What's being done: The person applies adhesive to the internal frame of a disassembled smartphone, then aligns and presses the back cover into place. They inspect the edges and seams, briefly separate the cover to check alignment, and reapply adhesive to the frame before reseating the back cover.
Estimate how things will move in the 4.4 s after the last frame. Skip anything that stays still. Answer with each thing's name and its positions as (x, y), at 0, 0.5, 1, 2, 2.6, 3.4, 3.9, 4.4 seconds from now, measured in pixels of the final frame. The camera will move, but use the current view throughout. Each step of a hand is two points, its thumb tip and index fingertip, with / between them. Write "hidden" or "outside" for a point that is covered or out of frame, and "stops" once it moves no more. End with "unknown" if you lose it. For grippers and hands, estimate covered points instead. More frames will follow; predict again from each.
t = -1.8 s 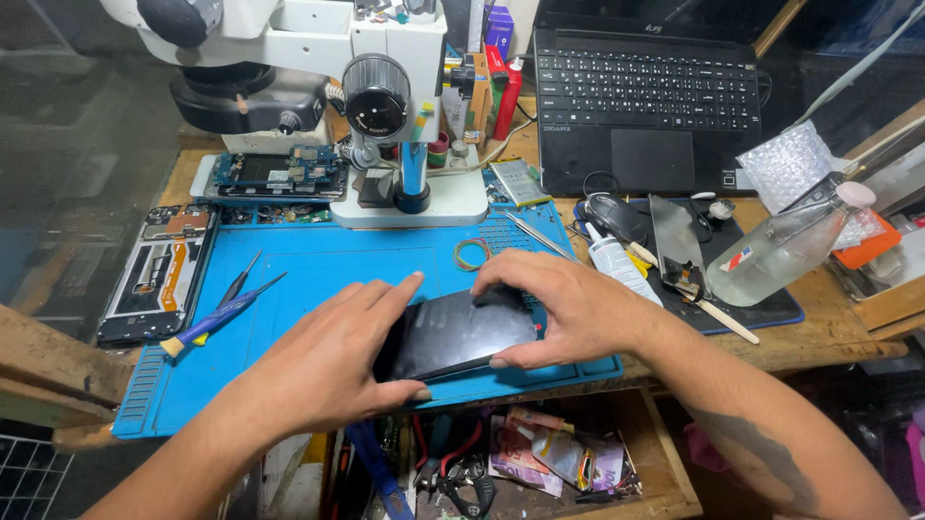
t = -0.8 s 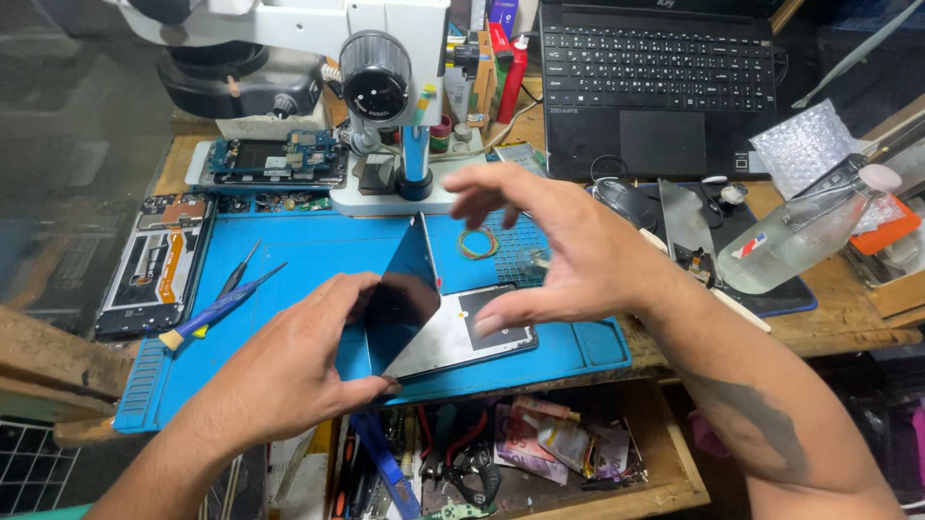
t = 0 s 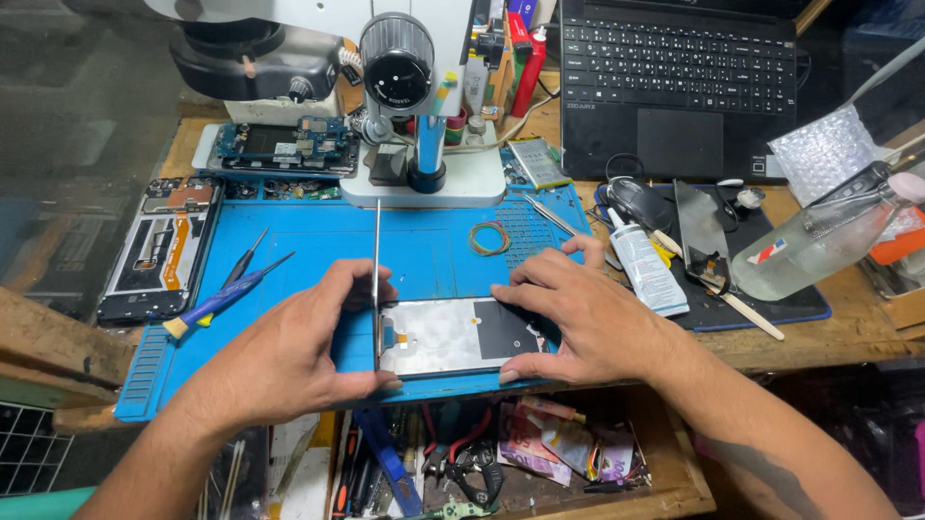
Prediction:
black smartphone display panel: (377, 289) (334, 289) (331, 290) (340, 320) (347, 311) (336, 288) stops
left hand: (392, 390)/(387, 278) (389, 388)/(379, 281) (387, 389)/(378, 271) (385, 385)/(370, 315) (389, 383)/(368, 303) (389, 388)/(379, 279) (384, 388)/(376, 270) (387, 389)/(381, 293)
right hand: (509, 385)/(501, 296) (480, 386)/(461, 287) (469, 378)/(449, 290) (329, 282)/(300, 253) (344, 254)/(322, 235) (383, 196)/(418, 164) outside unknown

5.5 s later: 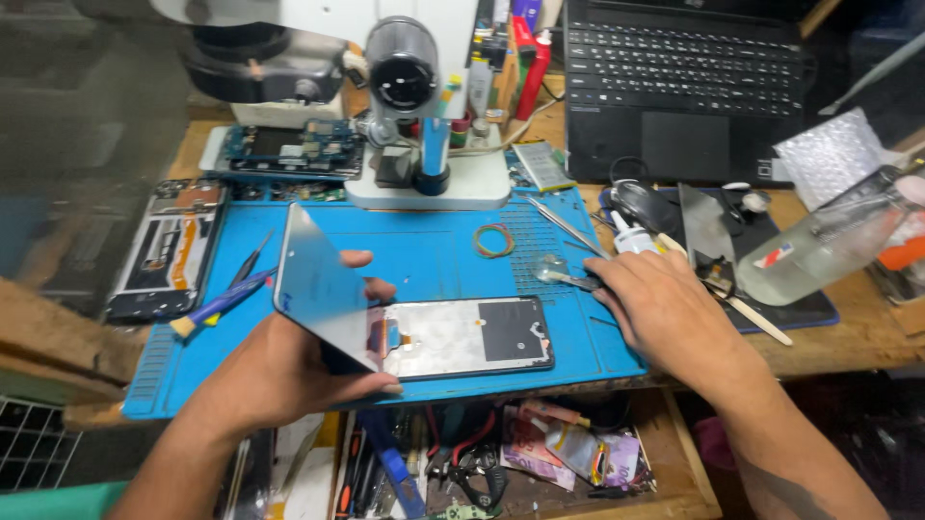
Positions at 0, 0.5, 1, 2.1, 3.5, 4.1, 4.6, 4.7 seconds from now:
black smartphone display panel: (324, 289) (320, 289) (311, 297) (304, 290) stops
slim metal blade tool: (581, 282) (591, 242) hidden hidden hidden hidden hidden hidden
left hand: (392, 388)/(373, 271) (391, 386)/(370, 272) (392, 394)/(378, 291) (384, 386)/(377, 305) (390, 388)/(363, 292) stops
right hand: (596, 295)/(590, 266) (602, 255)/(602, 231) (403, 262)/(379, 259) outside/(409, 518) (389, 269)/(364, 271) (389, 268)/(362, 271) (378, 275)/(364, 276) (377, 277)/(364, 278)

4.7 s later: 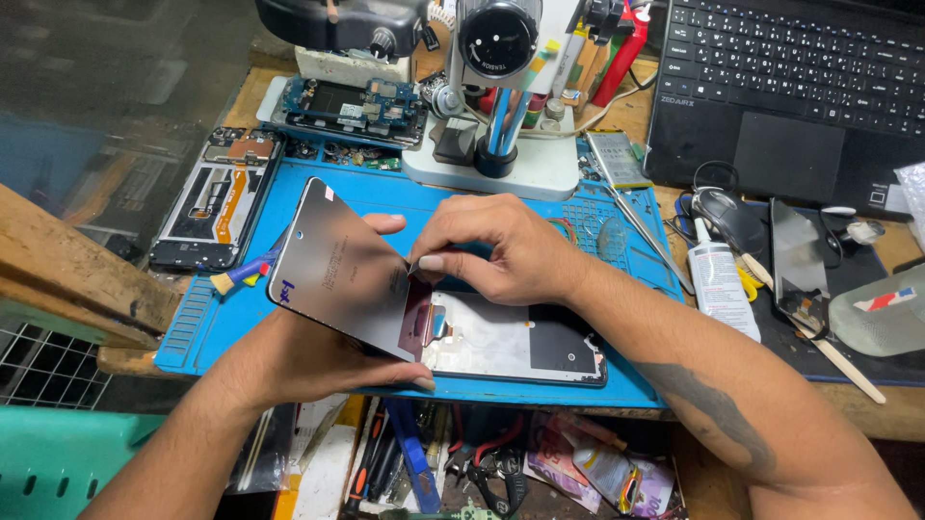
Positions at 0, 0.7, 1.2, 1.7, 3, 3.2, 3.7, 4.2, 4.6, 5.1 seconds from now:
black smartphone display panel: (348, 272) (348, 269) (353, 271) (357, 276) (360, 272) (366, 273) (361, 265) stops
slim metal blade tool: hidden (515, 189) (525, 189) (551, 193) (568, 309) hidden hidden hidden hidden hidden
left hand: (426, 389)/(415, 280) (426, 386)/(412, 276) (426, 390)/(409, 279) (427, 389)/(418, 326) (406, 393)/(403, 285) (410, 394)/(404, 292) (409, 389)/(369, 338) (416, 391)/(394, 327) (418, 387)/(398, 323) (417, 388)/(407, 318)
right hand: (431, 264)/(418, 263) (420, 283)/(423, 264) (432, 288)/(434, 271) (457, 314)/(463, 299) (470, 415)/(437, 395) (461, 304)/(462, 293) (438, 304)/(448, 289) (439, 302)/(453, 291) (440, 302)/(455, 292) (434, 319)/(455, 295)

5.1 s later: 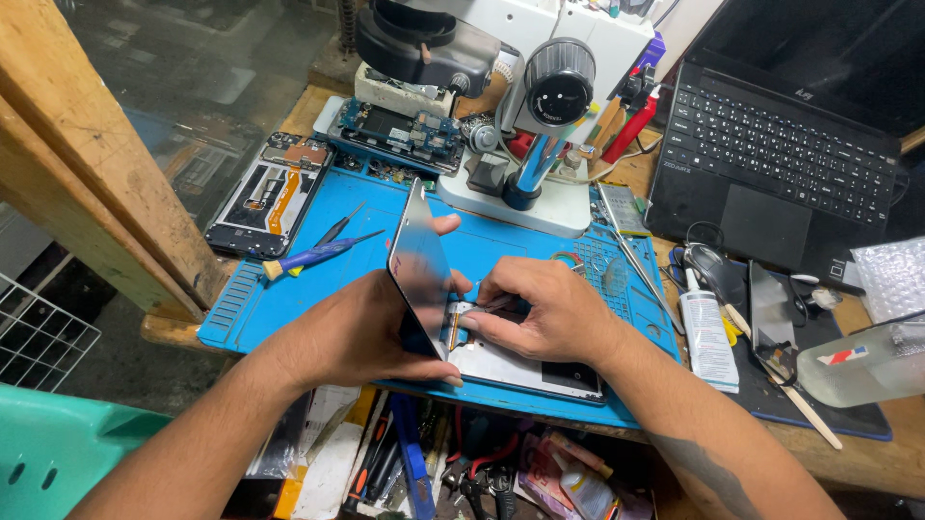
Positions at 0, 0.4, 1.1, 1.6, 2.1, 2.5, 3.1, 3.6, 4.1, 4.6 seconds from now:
black smartphone display panel: (419, 269) (420, 270) (418, 270) (418, 269) (416, 269) (416, 269) (415, 271) (420, 270) (537, 302) (603, 367)
left hand: (451, 385)/(448, 321) (450, 387)/(454, 322) (449, 387)/(450, 324) (450, 388)/(436, 328) (451, 387)/(426, 332) (449, 387)/(423, 331) (450, 387)/(448, 320) (457, 390)/(464, 257) (521, 406)/(593, 268) (531, 379)/(584, 328)
right hand: (469, 326)/(489, 307) (467, 325)/(491, 309) (472, 313)/(484, 307) (471, 313)/(486, 310) (472, 316)/(488, 309) (475, 322)/(485, 312) (475, 335)/(488, 320) outside/(641, 485) outside outside/(904, 495)

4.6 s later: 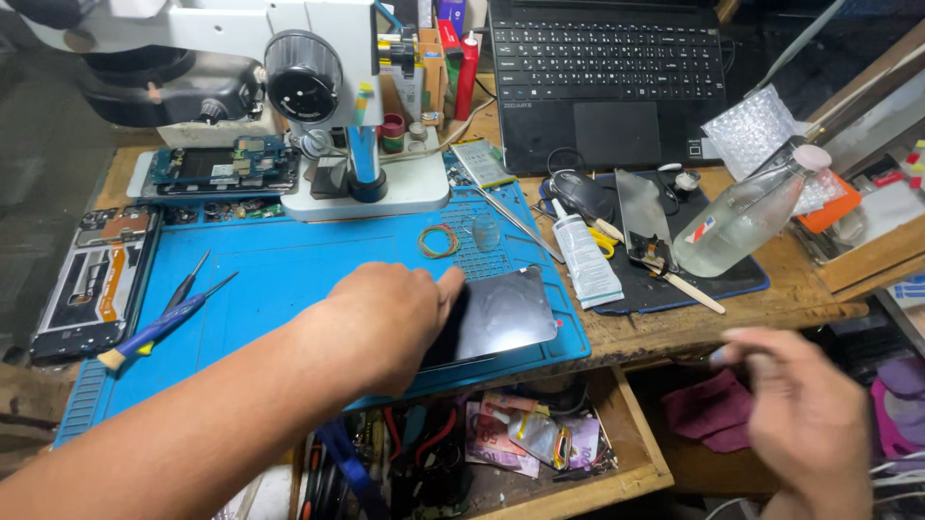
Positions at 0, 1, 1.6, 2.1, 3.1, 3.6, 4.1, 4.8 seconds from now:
black smartphone display panel: (488, 316) (459, 329) (458, 329) (442, 341) stops
B-7000 glue tube: (585, 260) (585, 260) (581, 254) (528, 322) (419, 289) (404, 291) stops
small white glue cap: (559, 209) (559, 209) (561, 210) (475, 309) (334, 305) (259, 302) (267, 297) (258, 292)
left hand: (396, 356)/(437, 291) (405, 385)/(424, 285) (399, 392)/(384, 298) (409, 429)/(404, 397) (381, 450)/(357, 413) (240, 321)/(278, 283) (242, 318)/(301, 295) (218, 304)/(291, 292)
right hand: (758, 356)/(741, 335) (822, 267)/(845, 251) (560, 278)/(588, 232) (546, 349)/(528, 293) (393, 270)/(376, 260) (372, 274)/(361, 269) (366, 274)/(355, 269) (363, 270)/(353, 269)

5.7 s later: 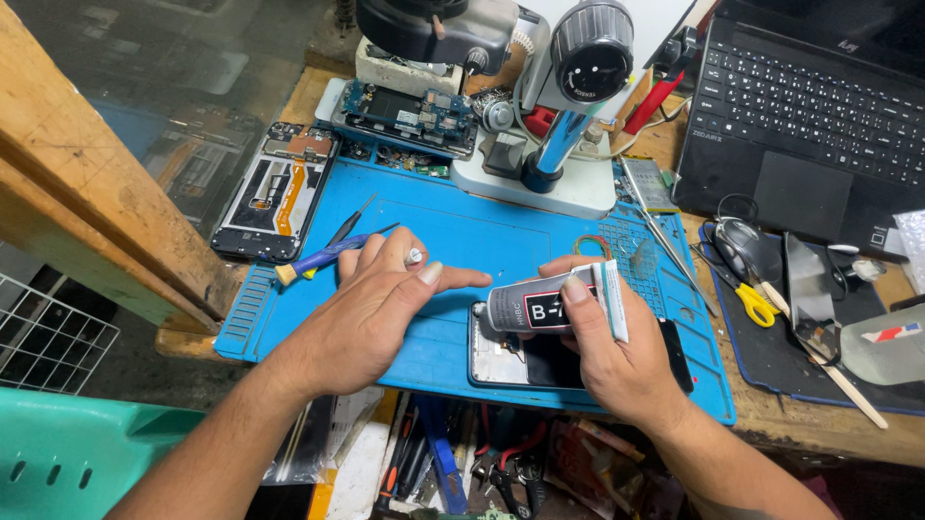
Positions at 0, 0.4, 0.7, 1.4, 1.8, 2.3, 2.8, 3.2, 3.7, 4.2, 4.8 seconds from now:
B-7000 glue tube: (555, 305) (555, 306) (555, 310) (557, 313) (556, 316) (556, 320) (557, 322) (557, 326) (556, 328) (557, 334) (557, 338)
right hand: (575, 285)/(548, 277) (577, 288)/(549, 280) (576, 289)/(549, 281) (576, 290)/(545, 285) (578, 290)/(545, 288) (578, 291)/(542, 291) (576, 292)/(540, 294) (577, 294)/(541, 296) (575, 298)/(540, 302) (576, 301)/(539, 305) (575, 306)/(538, 309)

